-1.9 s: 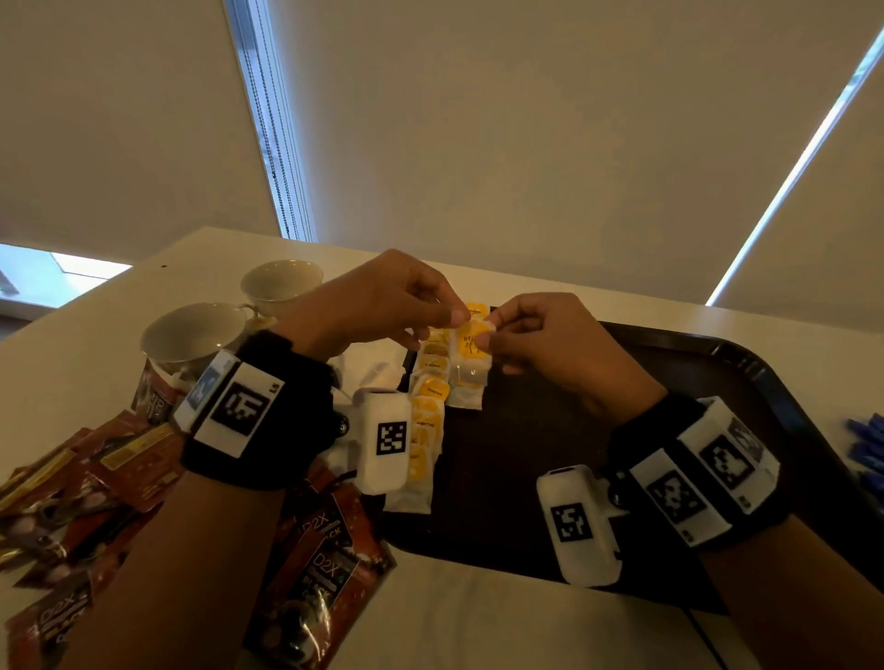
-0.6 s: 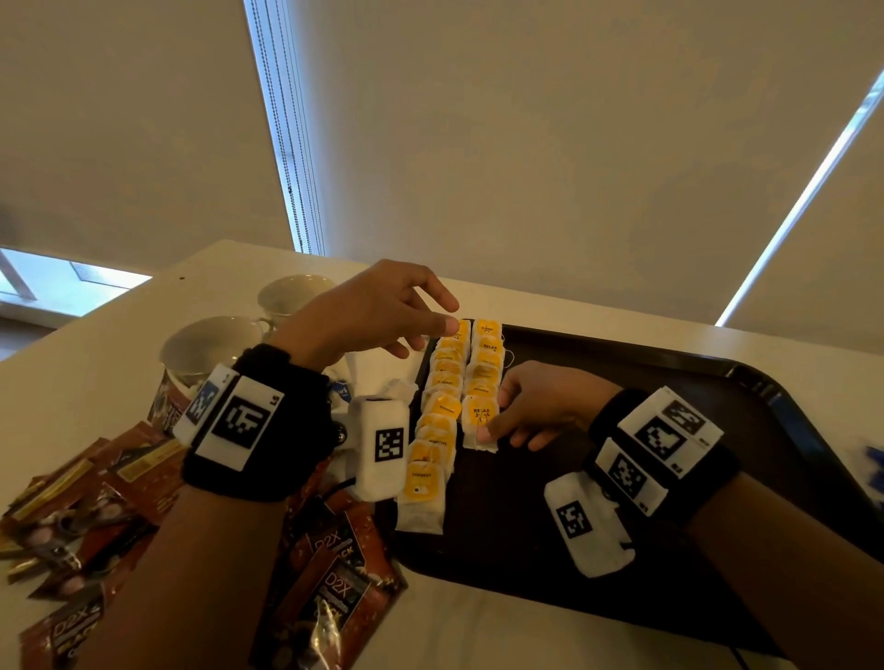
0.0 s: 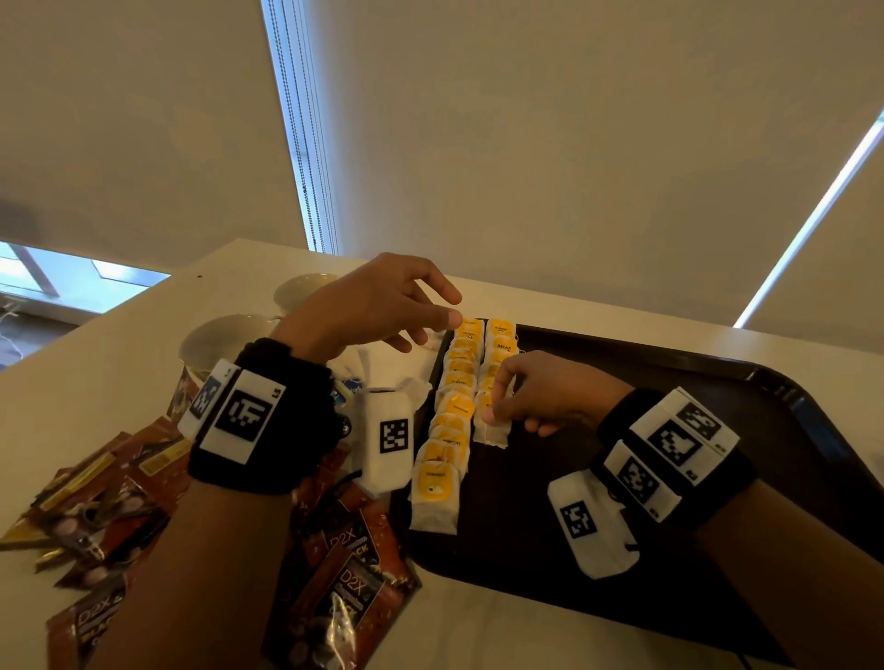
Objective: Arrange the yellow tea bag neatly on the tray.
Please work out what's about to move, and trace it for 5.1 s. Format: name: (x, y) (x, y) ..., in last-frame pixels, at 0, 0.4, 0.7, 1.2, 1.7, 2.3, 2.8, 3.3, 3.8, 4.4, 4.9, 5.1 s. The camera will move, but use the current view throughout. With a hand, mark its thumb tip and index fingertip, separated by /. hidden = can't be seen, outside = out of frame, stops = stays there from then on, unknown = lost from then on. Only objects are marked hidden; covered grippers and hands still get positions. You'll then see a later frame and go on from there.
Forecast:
yellow-tag tea bag: hidden (412, 394) (412, 394) (406, 366) (401, 340) hidden hidden (486, 327) (465, 316) (462, 332) stops
yellow-tag tea bag: hidden (433, 340) (433, 340) (433, 340) (433, 340) (433, 332) (437, 284) (526, 342) (557, 351) (497, 445) (495, 433) (500, 435)
left hand: (465, 308)/(462, 293) (419, 288)/(422, 277) (396, 323)/(410, 305) (440, 398)/(415, 383) (400, 321)/(415, 317) (437, 331)/(420, 328) (423, 281)/(425, 288) (512, 335)/(525, 339) (472, 308)/(489, 304) (470, 323)/(485, 293) stops
right hand: (480, 412)/(489, 400) (492, 380)/(495, 368) (643, 319)/(616, 321) outside/(777, 295) outside/(799, 295) outside/(782, 292) (782, 298)/(698, 301) (537, 327)/(515, 288) (562, 331)/(558, 326) (492, 426)/(487, 416) (486, 419)/(486, 401) (493, 424)/(492, 407)

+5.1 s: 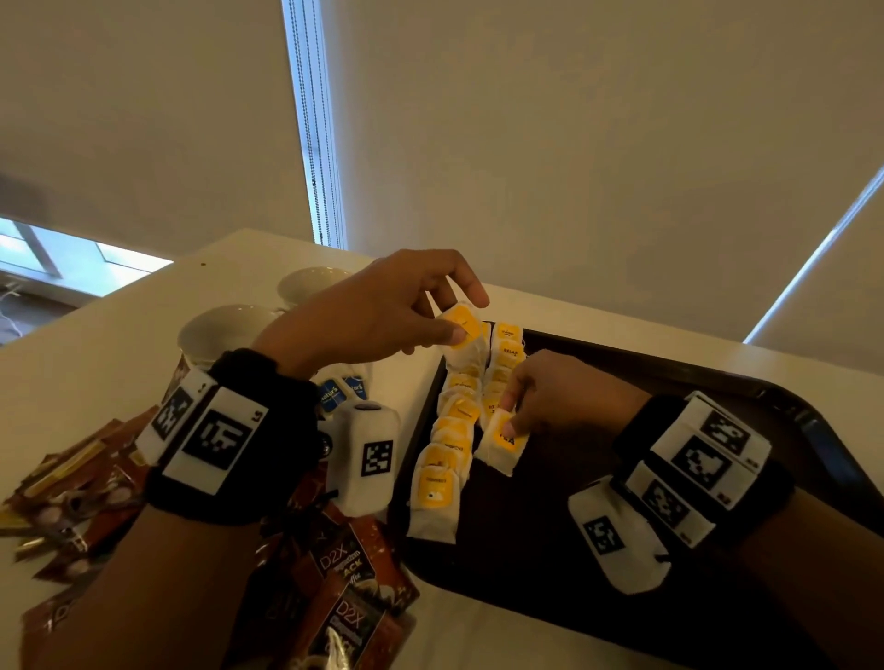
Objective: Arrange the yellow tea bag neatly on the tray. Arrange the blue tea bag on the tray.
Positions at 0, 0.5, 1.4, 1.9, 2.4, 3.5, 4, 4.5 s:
yellow-tag tea bag: (464, 336) (461, 341) (454, 348) (482, 383) (493, 468) stops
left hand: (472, 327)/(490, 294) (473, 330)/(488, 297) (472, 329)/(485, 296) (483, 340)/(497, 309) (472, 331)/(480, 300) (386, 278)/(396, 253) (363, 373)/(374, 327) unknown
right hand: (496, 430)/(495, 413) (492, 438)/(490, 422) (483, 460)/(490, 442) (482, 372)/(489, 380) (496, 468)/(498, 463) (632, 405)/(595, 405) outside/(810, 374) unknown

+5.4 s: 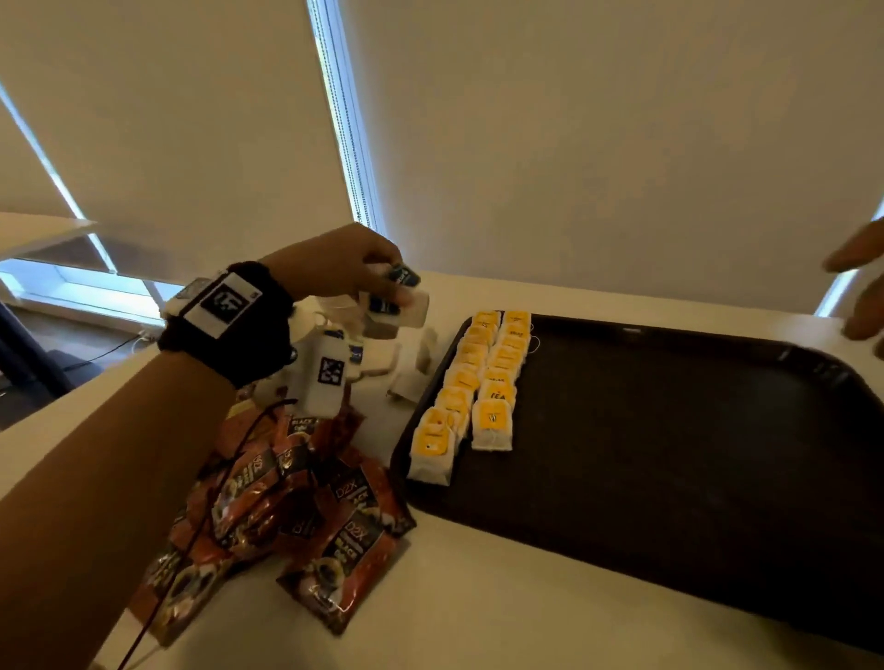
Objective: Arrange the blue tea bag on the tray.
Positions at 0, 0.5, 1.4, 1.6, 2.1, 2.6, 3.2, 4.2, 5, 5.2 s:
yellow-tag tea bag: (492, 424) (492, 424) (492, 424) (492, 424) (492, 424) (492, 424) (492, 424) (492, 424) (476, 433) (478, 432)
blue-tag tea bag: hidden (455, 325) (518, 317) (529, 303) (560, 256) (539, 297) (528, 294) (517, 414) (484, 477) (493, 463)
blue-tag tea bag: hidden (453, 283) (507, 280) (511, 270) (541, 224) (516, 271) (506, 264) (435, 237) (426, 231) (428, 231)
blue-tag tea bag: hidden hidden hidden hidden (449, 357) (374, 294) (417, 333) (366, 297) (355, 291) (357, 291)

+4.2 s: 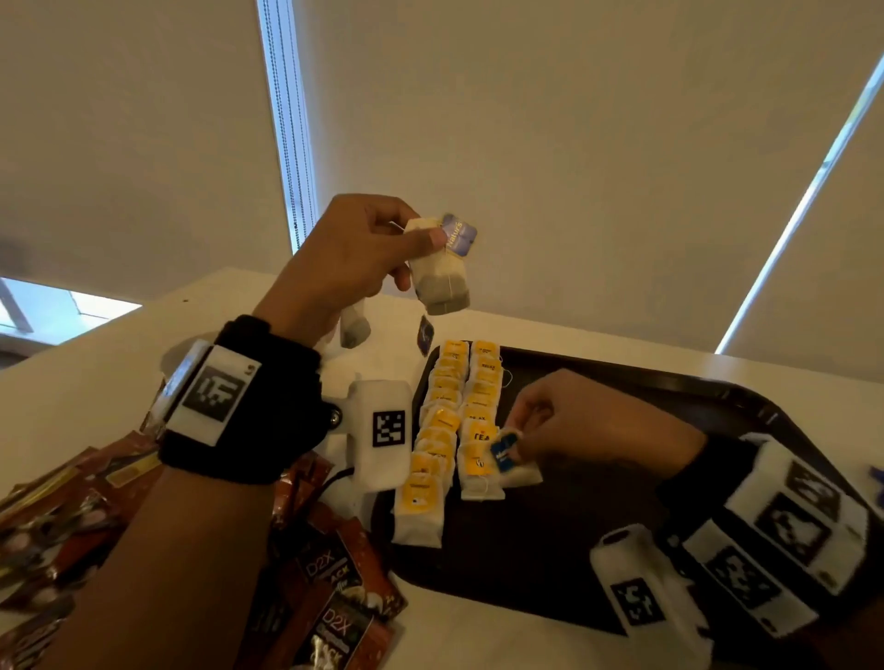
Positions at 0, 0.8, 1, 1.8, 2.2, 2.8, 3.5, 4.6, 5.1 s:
yellow-tag tea bag: (478, 470) (473, 487) (473, 485) (472, 475) (465, 455) (453, 441) stops
blue-tag tea bag: (515, 460) (484, 536) (489, 517) (489, 516) (489, 516) (486, 513) (469, 481) (467, 477) (460, 470)
blue-tag tea bag: (439, 263) (433, 255) (434, 256) (433, 258) (432, 259) (432, 260) (430, 262) (430, 282) (442, 332)
blue-tag tea bag: (354, 325) (342, 318) (343, 317) (340, 318) (339, 317) (339, 317) (337, 317) (332, 325) (334, 344)
left hand: (441, 224)/(433, 243) (438, 213)/(429, 228) (439, 213)/(431, 227) (438, 214)/(429, 224) (438, 217)/(429, 223) (441, 221)/(431, 225) (439, 222)/(430, 226) (446, 251)/(434, 256) (464, 312)/(453, 314)
right hand: (505, 451)/(500, 439) (495, 528)/(492, 514) (501, 515)/(499, 501) (492, 469)/(495, 462) (468, 445)/(472, 431) (487, 514)/(506, 499) (466, 480)/(485, 445) (454, 463)/(452, 451) (469, 305)/(468, 304)

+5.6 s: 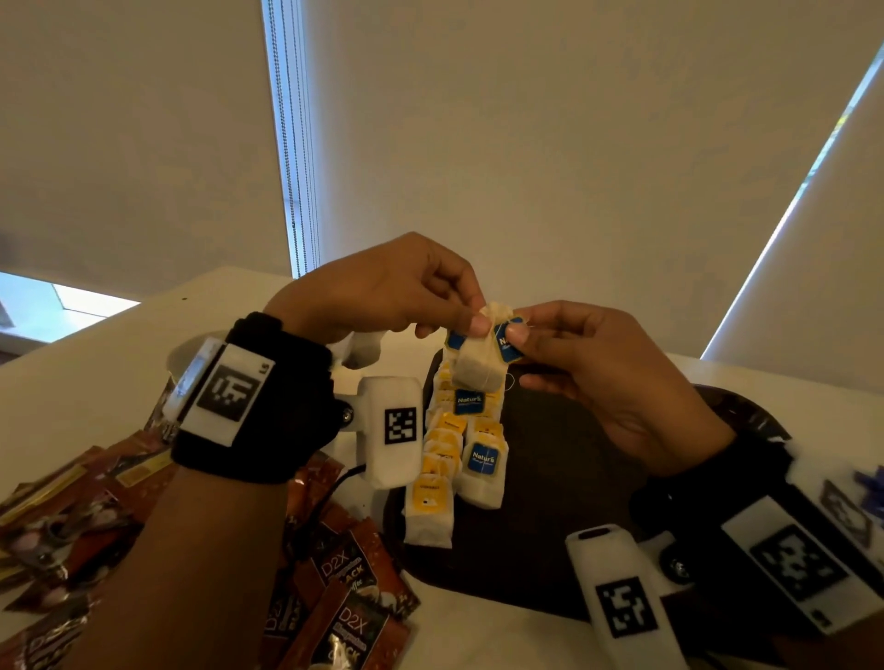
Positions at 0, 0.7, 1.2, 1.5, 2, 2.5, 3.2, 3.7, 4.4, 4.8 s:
blue-tag tea bag: (486, 348) (497, 342) (496, 342) (512, 335) (525, 452) (489, 490) (486, 492) (476, 496) stops
blue-tag tea bag: (456, 341) (463, 336) (458, 334) (461, 340) (438, 309) (437, 313) (436, 313) (436, 314) (464, 348) (496, 338)
blue-tag tea bag: (362, 349) (366, 347) (367, 344) (362, 340) (337, 327) (329, 325) (329, 325) (329, 325) (352, 342) (369, 346)
left hand: (488, 329)/(483, 324) (491, 320)/(489, 313) (497, 316)/(486, 314) (493, 310)/(481, 309) (460, 276)/(448, 277) (458, 277)/(444, 277) (453, 276)/(443, 277) (451, 278)/(442, 280) (483, 312)/(473, 311) (489, 314)/(491, 310)
right hand: (506, 328)/(506, 321) (521, 323)/(521, 324) (522, 323)/(504, 315) (538, 327)/(527, 319) (517, 446)/(522, 430) (471, 483)/(482, 470) (483, 479)/(484, 466) (482, 498)/(486, 481) (470, 327)/(470, 319) (505, 316)/(507, 310)

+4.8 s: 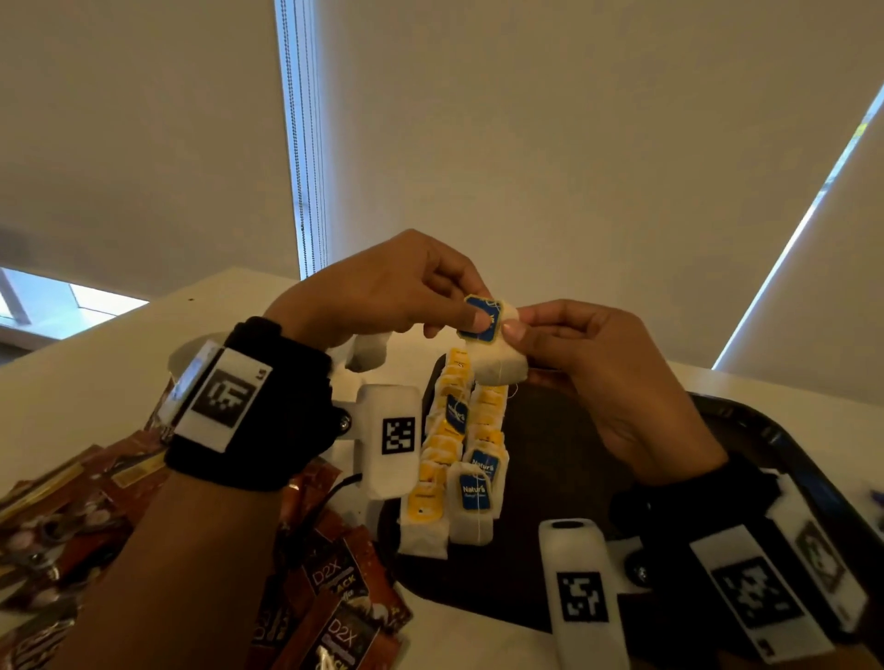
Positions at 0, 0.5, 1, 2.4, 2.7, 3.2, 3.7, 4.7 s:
blue-tag tea bag: (496, 345) (548, 329) (626, 277) (632, 250) (617, 265) (651, 275) (612, 273) (588, 336)
blue-tag tea bag: (366, 351) (370, 347) (364, 355) (446, 369) (456, 384) (453, 366) (433, 400) (476, 355)
left hand: (489, 321)/(491, 316) (482, 297)/(485, 299) (482, 325)/(504, 315) (613, 300)/(607, 285) (610, 329)/(602, 339) (587, 297)/(586, 335) (558, 376)/(569, 397) (583, 288)/(606, 287)
right hand: (505, 323)/(507, 316) (557, 309)/(543, 309) (650, 257)/(627, 256) (656, 230)/(639, 223) (637, 242)/(647, 228) (645, 258)/(659, 234) (637, 243)/(603, 247) (581, 297)/(564, 304)

